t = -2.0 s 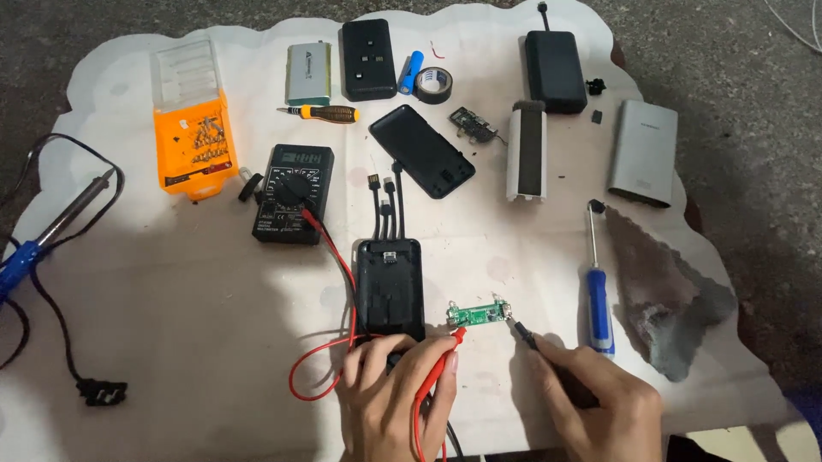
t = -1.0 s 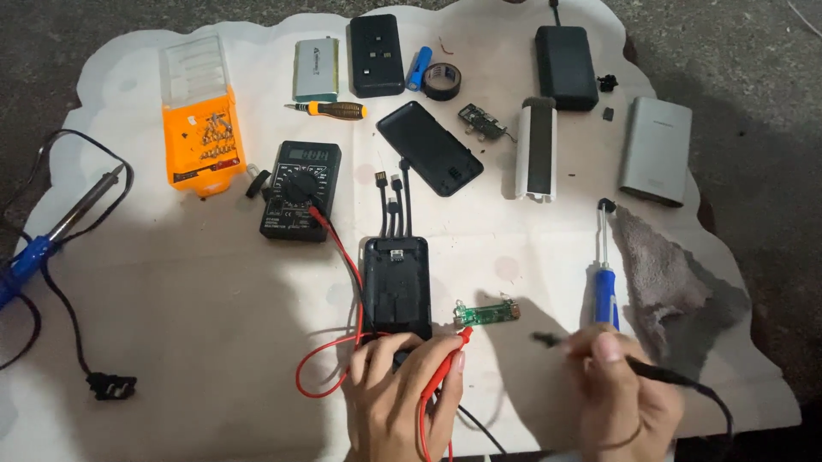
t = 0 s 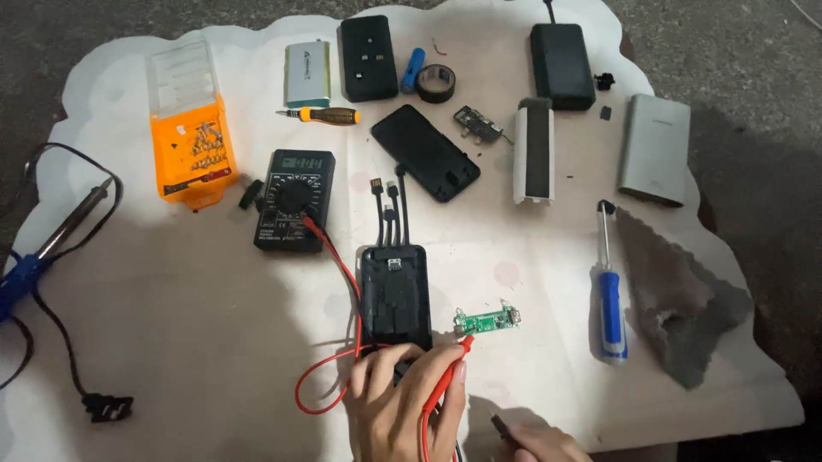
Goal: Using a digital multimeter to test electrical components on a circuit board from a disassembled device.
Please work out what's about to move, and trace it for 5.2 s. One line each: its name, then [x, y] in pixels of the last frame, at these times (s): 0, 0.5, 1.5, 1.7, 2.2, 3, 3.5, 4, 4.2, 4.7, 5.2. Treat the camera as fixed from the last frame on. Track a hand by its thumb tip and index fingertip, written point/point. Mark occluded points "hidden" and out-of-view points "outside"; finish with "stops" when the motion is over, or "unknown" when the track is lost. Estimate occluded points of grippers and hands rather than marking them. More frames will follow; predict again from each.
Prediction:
red multimeter probe: [450, 371] [450, 371] [450, 371] [449, 373] [461, 350] [422, 221] [409, 227] stops
black multimeter probe: [511, 439] [551, 375] [559, 352] [559, 357] [529, 335] [507, 216] [524, 242] [532, 228] [516, 228] stops
green circuit board: [487, 321] [487, 321] [487, 321] [487, 321] [481, 320] [464, 223] [454, 215] stops
left hand: [453, 359]/[460, 349] [457, 358]/[461, 346] [455, 359]/[459, 349] [455, 358]/[462, 347] [469, 344]/[472, 329] [435, 222]/[436, 220] [419, 217]/[426, 212] [414, 222]/[424, 214] [416, 221]/[425, 213] stops
right hand: [522, 445]/[502, 433] [532, 359]/[520, 338] [528, 339]/[528, 332] [528, 339]/[527, 344] [497, 332]/[483, 309] [472, 211]/[464, 196] [496, 235]/[495, 212] [499, 206]/[488, 192] [487, 220]/[481, 207] [493, 220]/[485, 215] [490, 223]/[484, 219]

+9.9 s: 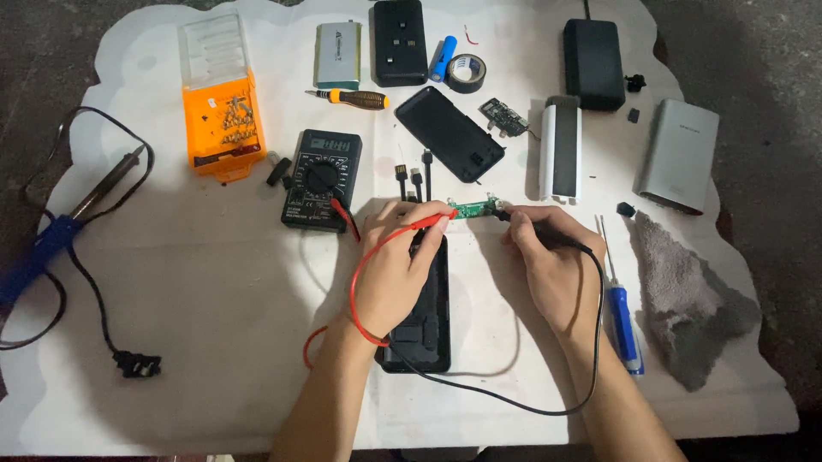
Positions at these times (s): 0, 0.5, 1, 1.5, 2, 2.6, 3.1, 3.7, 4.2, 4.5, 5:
red multimeter probe: [432, 221] [430, 222] [430, 220] [428, 218] [427, 218] [418, 219] [442, 171] [472, 188] [449, 170] [456, 176] [459, 179]
black multimeter probe: [539, 228] [538, 229] [540, 228] [540, 227] [553, 223] [539, 203] [546, 190] [551, 189] [539, 196] stops
left hand: [442, 221]/[451, 212] [443, 222]/[453, 212] [442, 222]/[452, 212] [439, 221]/[451, 211] [438, 221]/[445, 212] [431, 218]/[438, 210] [460, 184]/[453, 196] [486, 191]/[487, 202] [461, 167]/[469, 178] [473, 176]/[475, 180] [474, 179]/[476, 181]
right hand: [515, 213]/[503, 213] [516, 211]/[504, 211] [515, 212]/[505, 212] [518, 212]/[506, 212] [538, 211]/[522, 214] [519, 189]/[515, 211] [534, 165]/[519, 209] [536, 158]/[551, 211] [524, 163]/[534, 211] [532, 163]/[518, 207] [525, 169]/[521, 208]

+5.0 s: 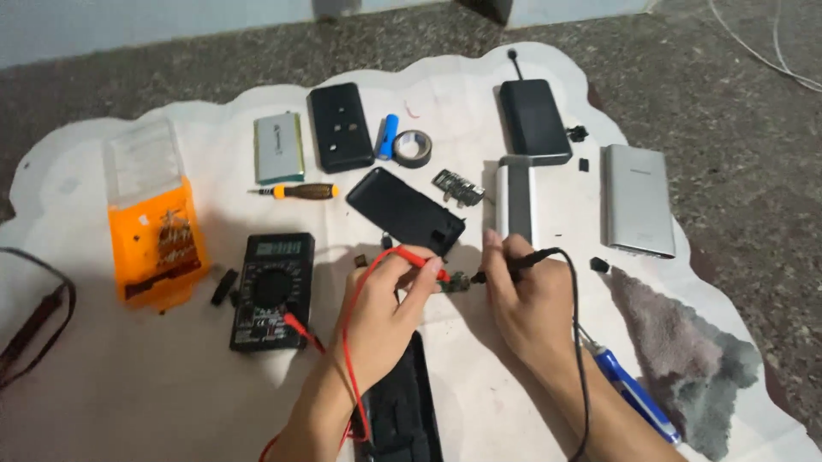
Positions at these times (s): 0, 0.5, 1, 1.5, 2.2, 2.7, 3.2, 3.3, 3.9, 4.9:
red multimeter probe: [421, 263] [418, 260] [411, 262] [412, 271] [411, 258] [413, 259] [406, 257] [405, 256] [441, 276] [442, 275]
black multimeter probe: [514, 266] [528, 266] [515, 268] [511, 271] [516, 256] [525, 250] [527, 253] [526, 251] [529, 260] [521, 262]
green circuit board: [447, 284] [447, 284] [447, 284] [443, 302] stops
left hand: [437, 262]/[440, 261] [430, 256]/[434, 258] [425, 259]/[427, 260] [426, 260]/[429, 267] [421, 255]/[427, 259] [424, 259]/[427, 262] [416, 253]/[418, 256] [416, 252]/[416, 255] [456, 278]/[459, 274] [456, 281]/[462, 276]

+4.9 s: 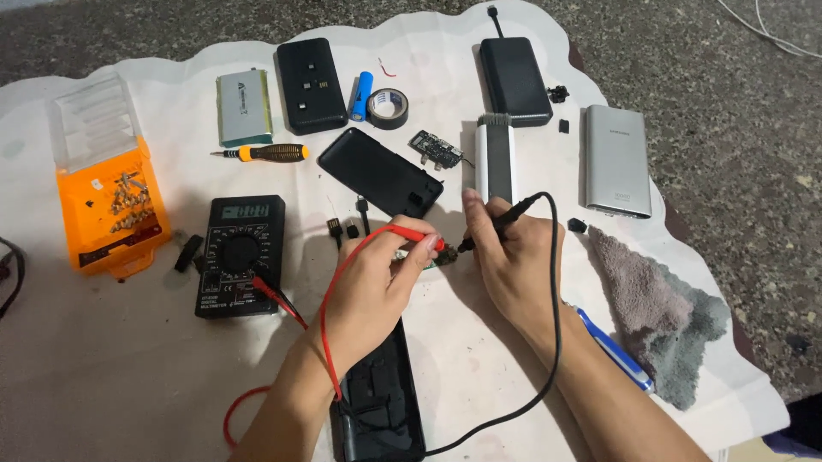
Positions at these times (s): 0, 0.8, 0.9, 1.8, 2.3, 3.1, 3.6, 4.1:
red multimeter probe: [417, 236] [417, 235] [417, 236] [366, 233] [364, 232] [372, 230] stops
black multimeter probe: [498, 222] [525, 220] [519, 223] [477, 229] [466, 231] stops
green circuit board: [435, 259] [435, 259] [435, 259] [412, 264] stops
left hand: [431, 242]/[439, 237] [428, 237]/[435, 238] [426, 236]/[434, 238] [386, 230]/[392, 242] [384, 230]/[391, 248] [386, 230]/[396, 234] [394, 231]/[400, 236] [394, 231]/[399, 237]
right hand: [470, 199]/[474, 249] [499, 188]/[484, 240] [494, 188]/[479, 238] [429, 213]/[436, 251] [416, 221]/[425, 256] stops

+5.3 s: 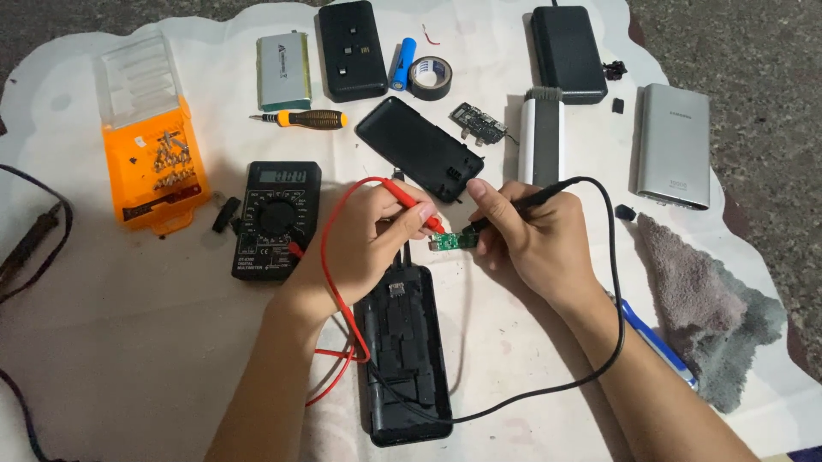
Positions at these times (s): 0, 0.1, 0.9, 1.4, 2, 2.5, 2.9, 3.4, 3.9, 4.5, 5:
red multimeter probe: [415, 205] [413, 206] [425, 206] [425, 204] [428, 206] [428, 207] [428, 206] [429, 205] [431, 204] [435, 207] [428, 207]
black multimeter probe: [514, 208] [517, 208] [624, 174] [578, 180] [525, 206] [525, 206] [524, 205] [528, 203] [527, 203] [530, 200] [546, 194]
right hand: [470, 186]/[468, 226] [472, 185]/[470, 224] [634, 132]/[596, 171] [580, 138]/[552, 183] [486, 182]/[486, 238] [484, 185]/[488, 241] [484, 186]/[487, 240] [487, 182]/[496, 249] [486, 185]/[496, 249] [489, 184]/[498, 243] [510, 171]/[505, 234]

